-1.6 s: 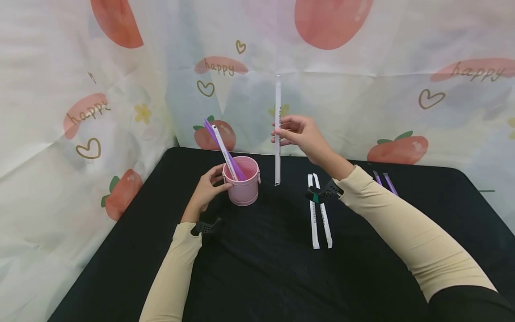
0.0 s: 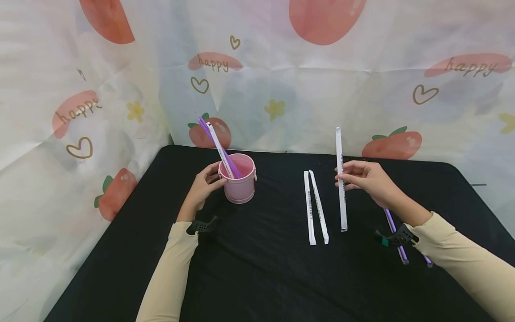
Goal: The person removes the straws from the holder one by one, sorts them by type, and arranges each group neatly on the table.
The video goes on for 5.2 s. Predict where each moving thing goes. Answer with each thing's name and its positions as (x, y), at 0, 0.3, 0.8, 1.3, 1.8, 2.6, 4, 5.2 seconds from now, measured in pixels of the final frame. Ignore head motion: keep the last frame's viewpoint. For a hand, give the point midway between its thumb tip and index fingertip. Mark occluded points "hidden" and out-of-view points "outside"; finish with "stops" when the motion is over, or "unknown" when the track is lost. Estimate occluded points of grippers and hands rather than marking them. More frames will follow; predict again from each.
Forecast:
white paper-wrapped straw: (341, 179) (341, 189) (341, 196) (340, 196) (338, 198) (334, 198) (330, 203) (329, 206)
right hand: (345, 175) (346, 184) (346, 189) (346, 186) (345, 186) (339, 185) (336, 193) (344, 195)

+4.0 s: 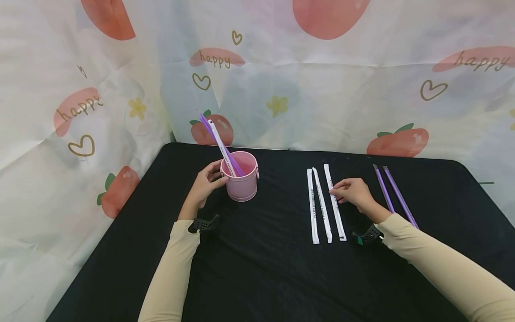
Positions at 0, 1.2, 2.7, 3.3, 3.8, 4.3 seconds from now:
white paper-wrapped straw: (334, 202) (317, 181) stops
right hand: (340, 191) (348, 193) (302, 152) (272, 144) (252, 141) (240, 147)

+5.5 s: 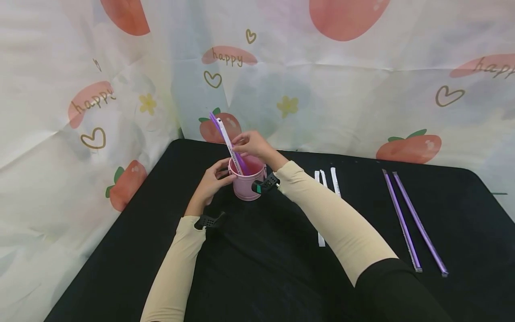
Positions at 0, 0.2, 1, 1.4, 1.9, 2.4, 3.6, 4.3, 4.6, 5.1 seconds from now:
purple wrapped straw: (230, 145) (228, 145) (236, 141) (246, 136) (253, 129) (257, 117) (276, 105) (308, 119) (329, 134) (366, 159)
right hand: (241, 148) (241, 150) (246, 144) (254, 140) (261, 130) (265, 119) (283, 104) (313, 117) (332, 130) (369, 151)

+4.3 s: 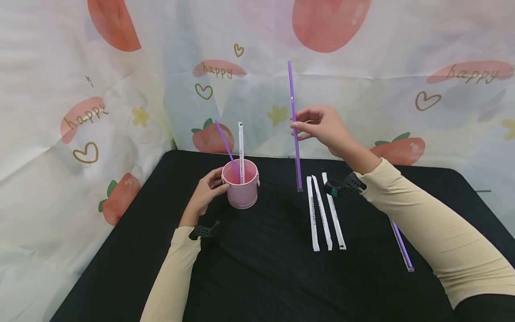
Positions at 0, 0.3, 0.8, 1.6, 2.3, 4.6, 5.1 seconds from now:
purple wrapped straw: (295, 126) (315, 140) (351, 163) (405, 189) (428, 200) hidden hidden
right hand: (300, 125) (318, 136) (354, 154) (408, 179) (429, 189) unknown

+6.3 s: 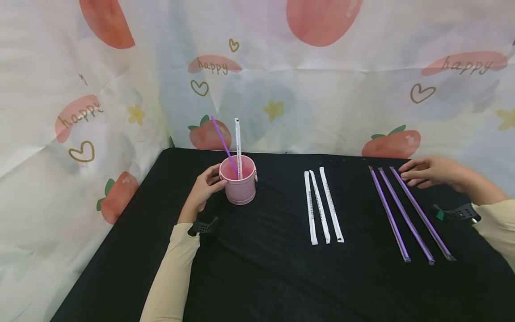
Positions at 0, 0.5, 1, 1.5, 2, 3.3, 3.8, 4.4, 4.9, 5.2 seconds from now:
white paper-wrapped straw: (238, 150) (238, 150) (238, 150) (238, 150) (238, 150) (238, 150) (239, 150) (239, 149) (243, 145) (246, 141)
right hand: (408, 173) (375, 162) (338, 155) (309, 146) (282, 142) (251, 140) (247, 150) (247, 155) (250, 147) (253, 142)

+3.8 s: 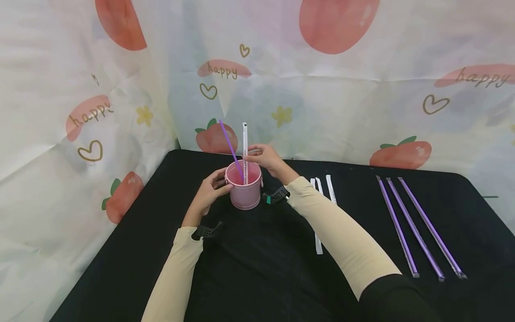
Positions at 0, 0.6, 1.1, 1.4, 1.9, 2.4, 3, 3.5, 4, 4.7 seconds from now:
white paper-wrapped straw: (245, 155) (246, 154) (250, 149) (253, 146) (257, 138) (263, 124) (287, 127) (306, 153) (309, 180) (306, 200)
right hand: (254, 155) (253, 159) (257, 152) (260, 147) (264, 136) (269, 121) (291, 125) (310, 149) (313, 174) (311, 190)

